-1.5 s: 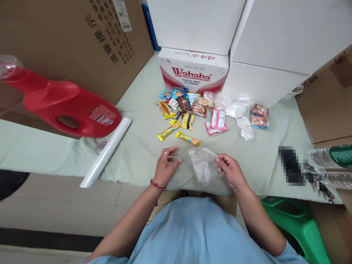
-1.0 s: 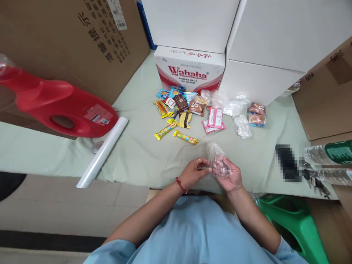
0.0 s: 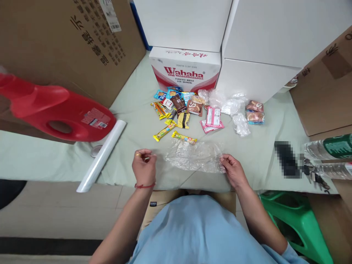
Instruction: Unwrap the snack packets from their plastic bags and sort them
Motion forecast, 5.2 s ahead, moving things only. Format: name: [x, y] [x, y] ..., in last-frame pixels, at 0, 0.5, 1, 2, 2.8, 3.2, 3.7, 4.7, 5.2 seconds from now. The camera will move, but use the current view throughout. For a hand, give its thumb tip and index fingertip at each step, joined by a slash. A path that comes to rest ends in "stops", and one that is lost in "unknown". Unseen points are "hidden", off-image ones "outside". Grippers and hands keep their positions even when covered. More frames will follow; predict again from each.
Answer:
clear plastic wrap sheet: [194, 157] [188, 155] [195, 160] [216, 178] [216, 165] [202, 167] [201, 167] [211, 170] [209, 168]
left hand: [160, 154]/[151, 152] [213, 153]/[207, 159] [214, 167]/[212, 170] [208, 166]/[198, 154] [208, 155]/[204, 158] [176, 150]/[175, 154] [176, 158]/[177, 155] [185, 164]/[188, 152] [186, 164]/[189, 152]
right hand: [220, 158]/[220, 159] [214, 171]/[213, 173] [215, 158]/[214, 161] [204, 158]/[204, 161] [224, 152]/[223, 155] [228, 146]/[230, 149] [219, 150]/[220, 153] [247, 155]/[244, 154] [219, 147]/[220, 148]

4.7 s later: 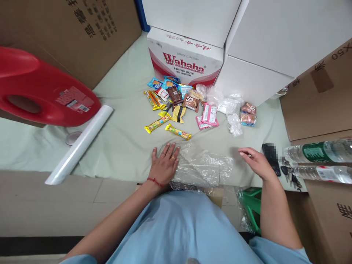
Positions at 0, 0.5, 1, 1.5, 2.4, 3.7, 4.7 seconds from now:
clear plastic wrap sheet: [202, 167] [202, 165] [202, 161] [202, 166] [197, 162] [198, 163] [188, 166]
pink snack packets: [208, 117] [208, 117] [208, 117] [208, 117] [207, 117] [213, 123] [202, 152]
left hand: [177, 159]/[181, 147] [178, 159]/[182, 147] [177, 159]/[181, 147] [175, 167]/[180, 162] [176, 160]/[177, 147] [176, 160]/[175, 145] [172, 160]/[171, 144]
right hand: [239, 154]/[235, 153] [214, 144]/[214, 146] [217, 133]/[217, 135] [200, 150]/[199, 145] [207, 127]/[206, 127] [210, 131]/[206, 116] [204, 160]/[201, 142]

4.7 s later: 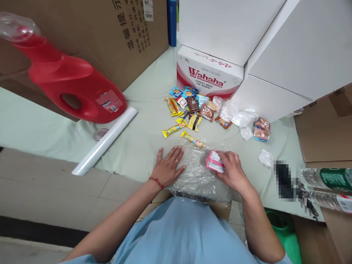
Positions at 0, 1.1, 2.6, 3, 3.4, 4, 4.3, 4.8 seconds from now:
clear plastic wrap sheet: [199, 175] [202, 171] [205, 161] [206, 163] [198, 163] [197, 163] [210, 163] [213, 169]
pink snack packets: [215, 162] [205, 164] [206, 162] [201, 163] [200, 164] [199, 165] [208, 163] [204, 163]
left hand: [184, 166]/[185, 150] [175, 166]/[182, 154] [195, 171]/[203, 164] [192, 172]/[200, 168] [177, 151]/[177, 144] [185, 162]/[179, 162] [201, 167]/[203, 163] [199, 173]/[205, 164]
right hand: [216, 170]/[214, 152] [216, 192]/[218, 171] [205, 147]/[203, 145] [207, 170]/[197, 166] [203, 172]/[196, 171] [205, 171]/[196, 171] [208, 176]/[199, 173] [224, 168]/[223, 167]

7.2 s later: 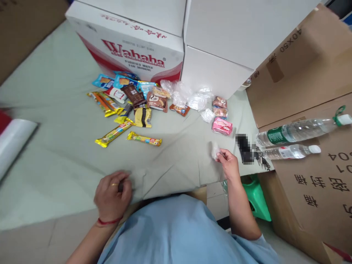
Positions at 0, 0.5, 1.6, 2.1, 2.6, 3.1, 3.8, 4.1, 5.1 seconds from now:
clear plastic wrap sheet: [215, 151] [174, 170] [176, 172] [169, 168] [169, 170] [160, 174] [167, 178] [170, 168] [174, 174]
left hand: [128, 178]/[129, 175] [166, 170]/[164, 172] [159, 171]/[157, 173] [158, 168]/[156, 170] [150, 170]/[148, 167] [151, 163]/[152, 171] [152, 175]/[147, 167] [171, 174]/[165, 179] [132, 176]/[131, 176]
right hand: [217, 152]/[217, 151] [180, 173]/[183, 172] [191, 164]/[192, 165] [176, 177]/[174, 169] [186, 174]/[182, 176] [183, 177]/[175, 181] [178, 171]/[180, 172] [180, 171]/[182, 172] [204, 163]/[204, 162]

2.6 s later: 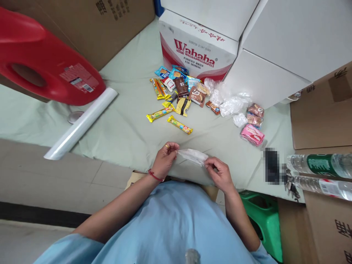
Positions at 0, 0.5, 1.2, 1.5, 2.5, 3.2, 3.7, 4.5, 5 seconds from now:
clear plastic wrap sheet: [193, 156] [185, 157] [191, 163] [194, 156] [198, 161] [200, 152] [190, 159] [197, 154] [192, 152]
left hand: [178, 151]/[177, 147] [182, 145]/[180, 152] [181, 154]/[178, 146] [195, 161]/[188, 163] [169, 148]/[167, 149] [180, 153]/[175, 150] [159, 142]/[149, 139] [183, 146]/[184, 155] [166, 140]/[164, 149]
right hand: [207, 165]/[204, 166] [205, 167]/[197, 167] [202, 159]/[202, 162] [203, 160]/[203, 163] [228, 161]/[227, 161] [195, 158]/[193, 154] [209, 153]/[211, 156] [213, 152]/[213, 153] [221, 148]/[222, 151]

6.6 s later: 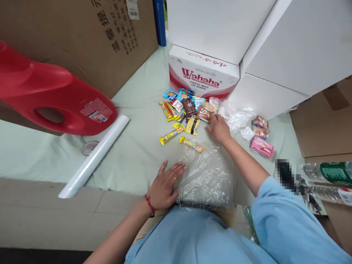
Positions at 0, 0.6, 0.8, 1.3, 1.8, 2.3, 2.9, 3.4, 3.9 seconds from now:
clear plastic wrap sheet: [206, 178] [207, 183] [201, 182] [207, 181] [207, 182] [206, 178] [204, 168] [206, 169] [208, 171]
brown snack packet: [205, 114] [232, 149] [226, 191] [213, 174] [208, 171] stops
left hand: [174, 191]/[187, 169] [175, 190]/[188, 170] [175, 190]/[187, 168] [182, 186]/[187, 172] [183, 188]/[187, 167] [166, 200]/[186, 182] [176, 160]/[170, 156] [199, 181]/[204, 173] [208, 177]/[211, 171]
right hand: [209, 127]/[209, 117] [235, 141]/[228, 139] [224, 179]/[217, 183] [214, 162]/[207, 163] [206, 177]/[201, 163] [224, 217]/[219, 196] [233, 166]/[230, 163] [211, 154]/[212, 148] [214, 154]/[213, 155]

